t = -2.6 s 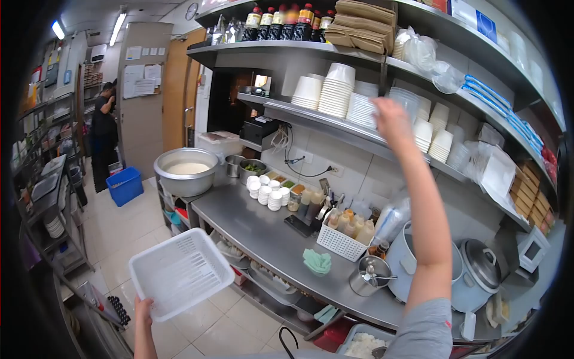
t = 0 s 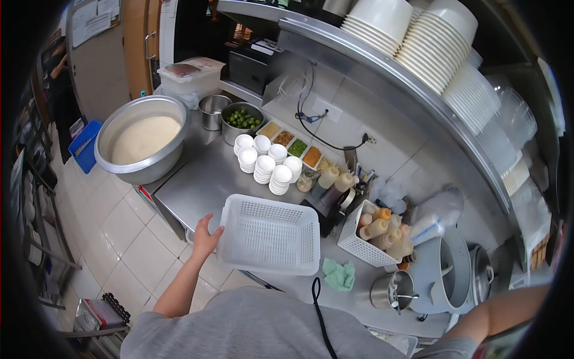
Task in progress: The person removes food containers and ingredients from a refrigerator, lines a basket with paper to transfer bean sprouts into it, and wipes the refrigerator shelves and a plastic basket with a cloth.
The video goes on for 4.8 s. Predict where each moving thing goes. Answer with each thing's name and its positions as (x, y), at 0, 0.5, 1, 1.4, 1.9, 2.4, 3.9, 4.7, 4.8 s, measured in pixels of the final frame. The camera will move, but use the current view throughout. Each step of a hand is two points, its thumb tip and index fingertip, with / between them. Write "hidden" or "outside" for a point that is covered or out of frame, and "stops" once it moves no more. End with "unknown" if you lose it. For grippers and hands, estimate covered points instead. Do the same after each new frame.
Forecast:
white perforated plastic basket: (270, 235) (270, 235) (270, 235) (270, 235) (270, 235) (270, 235) (275, 235) outside outside
brown paper bag: hidden (462, 282) (355, 204) (319, 222) (294, 231) (287, 232) (270, 235) outside outside

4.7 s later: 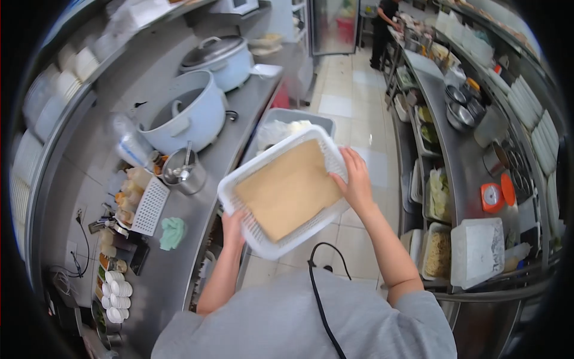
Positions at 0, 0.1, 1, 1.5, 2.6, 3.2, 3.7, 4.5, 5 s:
white perforated plastic basket: (286, 190) (322, 181) (385, 98) (354, 68) (278, 54) (274, 55) stops
brown paper bag: (287, 188) (312, 182) (382, 113) (350, 78) (278, 63) stops
bean sprouts: hidden hidden (269, 37) (269, 37) (269, 37) (265, 44) (263, 33) (269, 43) (277, 53)
left hand: (244, 214)/(241, 201) (277, 197)/(274, 184) (356, 97)/(354, 92) (340, 71)/(333, 68) (288, 53)/(280, 58) (281, 51)/(280, 59) (278, 51)/(276, 57) (276, 52)/(274, 56) (273, 45)/(269, 46)
right hand: (330, 176)/(338, 151) (338, 177)/(342, 152) (373, 116)/(365, 97) (353, 76)/(342, 64) (274, 34)/(268, 30) (269, 43)/(260, 42) (262, 30)/(258, 30) (271, 36)/(262, 38) (268, 34)/(265, 35)

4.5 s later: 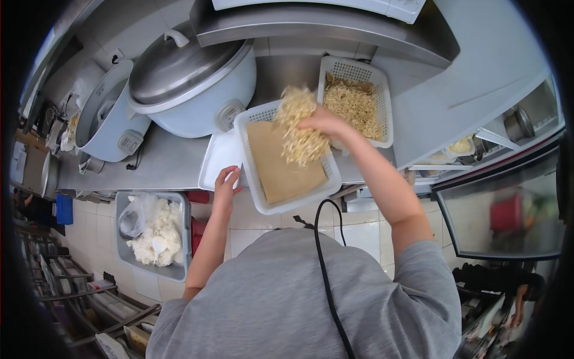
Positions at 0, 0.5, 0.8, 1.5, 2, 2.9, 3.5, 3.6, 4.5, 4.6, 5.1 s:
bean sprouts: (300, 127) (291, 160) (291, 160) (291, 160) (291, 160) (291, 160) (291, 160) (291, 160) (291, 148) (287, 156) (288, 156)
left hand: (236, 169)/(237, 169) (250, 152)/(245, 144) (299, 144)/(300, 141) (319, 121)/(313, 107) (323, 119)/(314, 102) (324, 118)/(316, 100) (315, 119)/(309, 109) (309, 120)/(305, 112) (250, 128)/(251, 124) (249, 134)/(249, 130) (305, 131)/(299, 119)
right hand: (299, 126)/(299, 103) (328, 108)/(329, 103) (330, 127)/(331, 125) (343, 85)/(345, 81) (337, 125)/(331, 99) (352, 120)/(341, 91) (352, 107)/(352, 89) (357, 100)/(358, 85) (293, 133)/(287, 114) (292, 139)/(283, 122) (348, 81)/(349, 78)

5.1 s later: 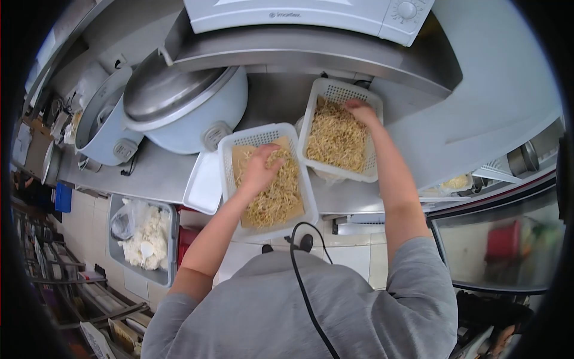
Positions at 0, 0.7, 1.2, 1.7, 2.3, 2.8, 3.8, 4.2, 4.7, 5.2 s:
left hand: (282, 163)/(278, 149) (321, 166)/(318, 151) (320, 167)/(317, 152) (318, 165)/(319, 147) (293, 162)/(292, 140) (231, 174)/(225, 157) (230, 193)/(228, 177) (284, 162)/(282, 149) (307, 144)/(304, 125) (305, 146)/(308, 128)
right hand: (339, 107)/(341, 103) (319, 122)/(323, 118) (356, 170)/(344, 142) (319, 164)/(318, 132) (336, 137)/(345, 123) (302, 146)/(298, 118) (282, 172)/(275, 160) (315, 128)/(317, 124) (333, 146)/(336, 146) (310, 160)/(316, 137)

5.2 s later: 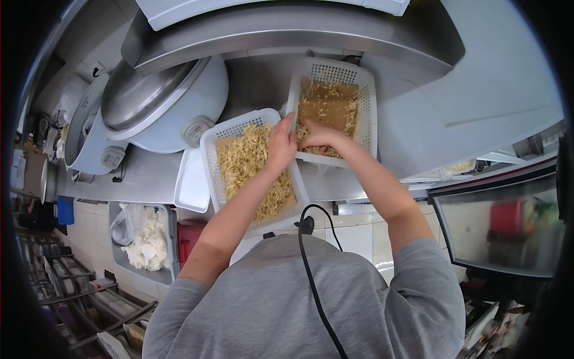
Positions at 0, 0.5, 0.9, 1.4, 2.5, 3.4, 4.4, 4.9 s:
white basket with damp paper liner: (332, 112) (332, 112) (332, 112) (332, 112) (328, 113) (344, 130) stops
left hand: (290, 134)/(292, 113) (273, 127)/(269, 110) (202, 156)/(198, 145) (203, 163)/(202, 154) (293, 146)/(285, 130) (218, 171)/(217, 161) (207, 184)/(210, 170) (448, 246)/(458, 238)
right hand: (297, 148)/(303, 122) (311, 136)/(312, 120) (287, 118)/(283, 101) (251, 155)/(242, 149) (325, 148)/(327, 142) (291, 119)/(291, 111) (256, 203)/(243, 192) (444, 233)/(447, 221)

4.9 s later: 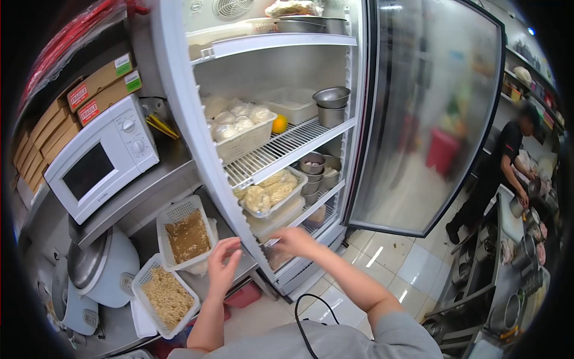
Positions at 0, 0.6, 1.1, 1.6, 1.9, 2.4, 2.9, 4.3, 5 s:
steel bowl of diced food stacked on a steel pot: (331, 106) (331, 106) (330, 108) (311, 117) (285, 124) (293, 124) (293, 124) (293, 124) hidden
white basket holding a wrapped packet: (292, 103) (292, 103) (292, 103) (292, 103) (292, 103) (292, 103) (289, 80) (169, 230) (184, 231)
left hand: (237, 253)/(237, 243) (259, 189)/(257, 180) (326, 116)/(309, 110) (311, 100)/(300, 103) (284, 112)/(269, 115) (284, 126)/(268, 122) (286, 141)/(278, 136) outside outside
right hand: (277, 247)/(271, 238) (332, 145)/(332, 141) (346, 117)/(345, 104) (334, 121)/(327, 111) (320, 114)/(313, 111) (317, 107)/(312, 103) (319, 75)/(316, 68) (189, 245)/(183, 237) (136, 323)/(138, 326)

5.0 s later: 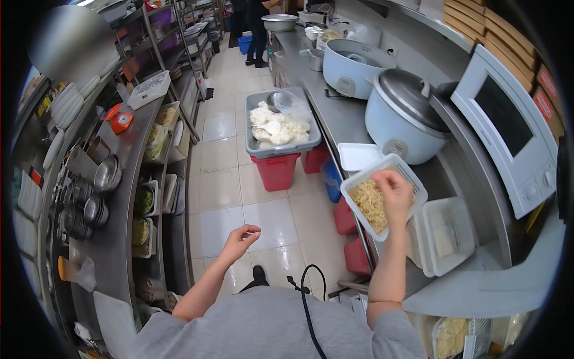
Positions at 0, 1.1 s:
left hand: (258, 235)/(259, 232) (250, 67)/(250, 65)
right hand: (376, 179)/(371, 179) (320, 117)/(326, 114)

